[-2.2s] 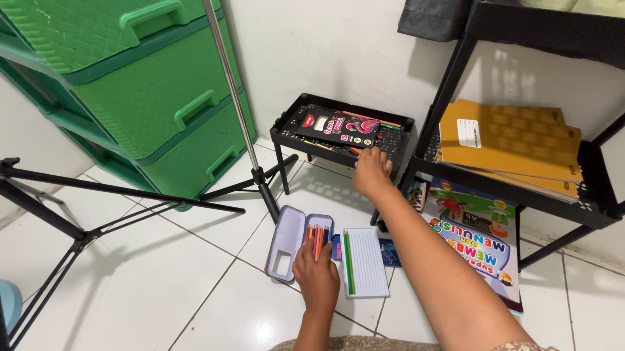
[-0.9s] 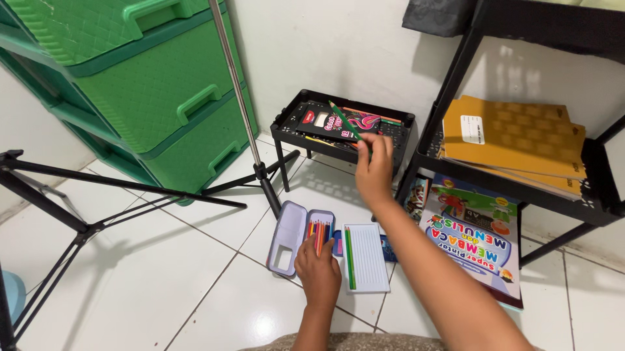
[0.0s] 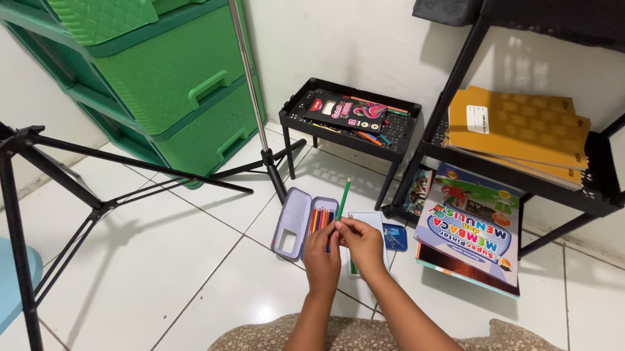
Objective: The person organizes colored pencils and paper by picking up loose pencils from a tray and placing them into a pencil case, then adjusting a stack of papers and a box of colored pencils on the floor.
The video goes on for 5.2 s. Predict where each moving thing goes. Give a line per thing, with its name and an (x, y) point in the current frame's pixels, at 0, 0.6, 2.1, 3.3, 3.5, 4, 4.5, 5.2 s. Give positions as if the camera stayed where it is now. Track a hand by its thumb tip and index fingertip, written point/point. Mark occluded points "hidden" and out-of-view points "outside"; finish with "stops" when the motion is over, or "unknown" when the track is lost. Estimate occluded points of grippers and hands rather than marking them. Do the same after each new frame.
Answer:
green colored pencil: (342, 205) (337, 205) (330, 205) (330, 203) (326, 204) (318, 203) stops
left hand: (335, 234)/(334, 224) (332, 230)/(331, 221) (332, 232)/(328, 216) (332, 227)/(331, 219) (328, 225)/(327, 221) (319, 221)/(325, 222) (319, 220)/(324, 220) (323, 222)/(323, 214)
right hand: (339, 224)/(338, 220) (336, 226)/(336, 219) (336, 224)/(333, 217) (337, 223)/(334, 217) (333, 226)/(330, 217) (325, 235)/(324, 217) (325, 242)/(326, 221) (327, 235)/(328, 218)

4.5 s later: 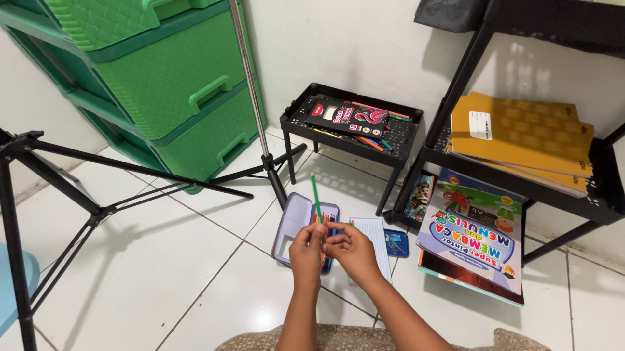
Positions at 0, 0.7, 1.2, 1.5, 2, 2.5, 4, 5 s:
green colored pencil: (318, 208) (319, 205) (324, 212) (329, 211) (348, 206) (346, 206) (319, 238) (319, 238)
left hand: (320, 225)/(325, 226) (324, 228)/(324, 219) (323, 226)/(328, 230) (323, 225)/(331, 232) (338, 237)/(334, 217) (338, 237)/(333, 217) (317, 264)/(311, 261) (315, 265)/(314, 262)
right hand: (326, 248)/(327, 226) (328, 241)/(329, 223) (331, 231)/(327, 222) (330, 236)/(331, 226) (339, 226)/(342, 222) (340, 227)/(341, 223) (327, 285)/(318, 263) (326, 285)/(318, 261)

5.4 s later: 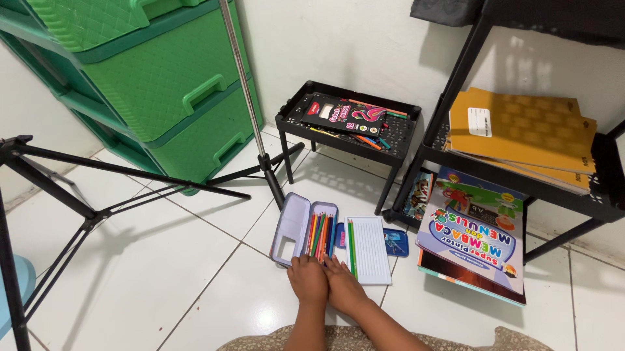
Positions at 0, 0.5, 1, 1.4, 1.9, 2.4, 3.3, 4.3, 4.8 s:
black colored pencil box with flamingo: (342, 115) (342, 115) (342, 115) (342, 115) (342, 115) (341, 110) (333, 98) (293, 230) (305, 229)
left hand: (319, 266)/(316, 264) (326, 250)/(321, 241) (329, 252)/(325, 237) (333, 239)/(326, 216) (341, 207)/(339, 188) (337, 206)/(337, 190) (334, 212)/(334, 195) (320, 258)/(319, 237) (323, 259)/(328, 242)
right hand: (328, 285)/(320, 262) (330, 267)/(330, 241) (328, 267)/(332, 237) (353, 229)/(354, 201) (355, 149)/(360, 134) (347, 135)/(353, 134) (344, 142)/(357, 125) (325, 278)/(326, 250) (342, 264)/(339, 236)

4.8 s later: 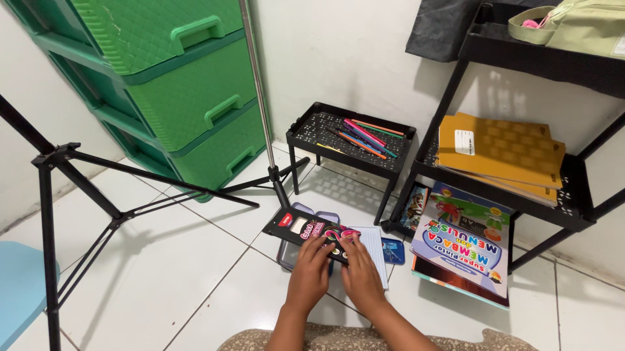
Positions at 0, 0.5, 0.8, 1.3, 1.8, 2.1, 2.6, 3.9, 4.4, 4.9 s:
black colored pencil box with flamingo: (311, 234) (322, 239) (328, 235) (333, 233) (333, 221) (333, 219) (333, 219) (398, 243) (428, 240) (430, 232)
left hand: (327, 261)/(332, 246) (318, 267)/(329, 258) (341, 268)/(334, 253) (349, 277)/(342, 254) (333, 268)/(336, 247) (328, 266)/(332, 247) (322, 266)/(324, 250) (355, 274)/(354, 257) (359, 276)/(359, 265) (357, 277)/(358, 267)
right hand: (344, 267)/(342, 241) (354, 269)/(342, 238) (354, 268)/(343, 238) (350, 271)/(348, 236) (341, 270)/(341, 240) (338, 264)/(341, 239) (338, 262)/(347, 236) (399, 274)/(413, 256) (439, 269)/(455, 254) (440, 255)/(450, 247)

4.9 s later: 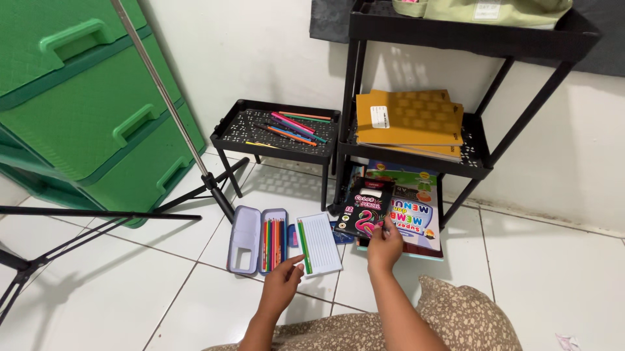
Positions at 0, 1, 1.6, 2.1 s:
black colored pencil box with flamingo: (365, 208) (357, 208) stops
right hand: (378, 227)/(386, 217) (369, 226)/(375, 217) (338, 236)/(350, 211) (345, 238)/(342, 218)

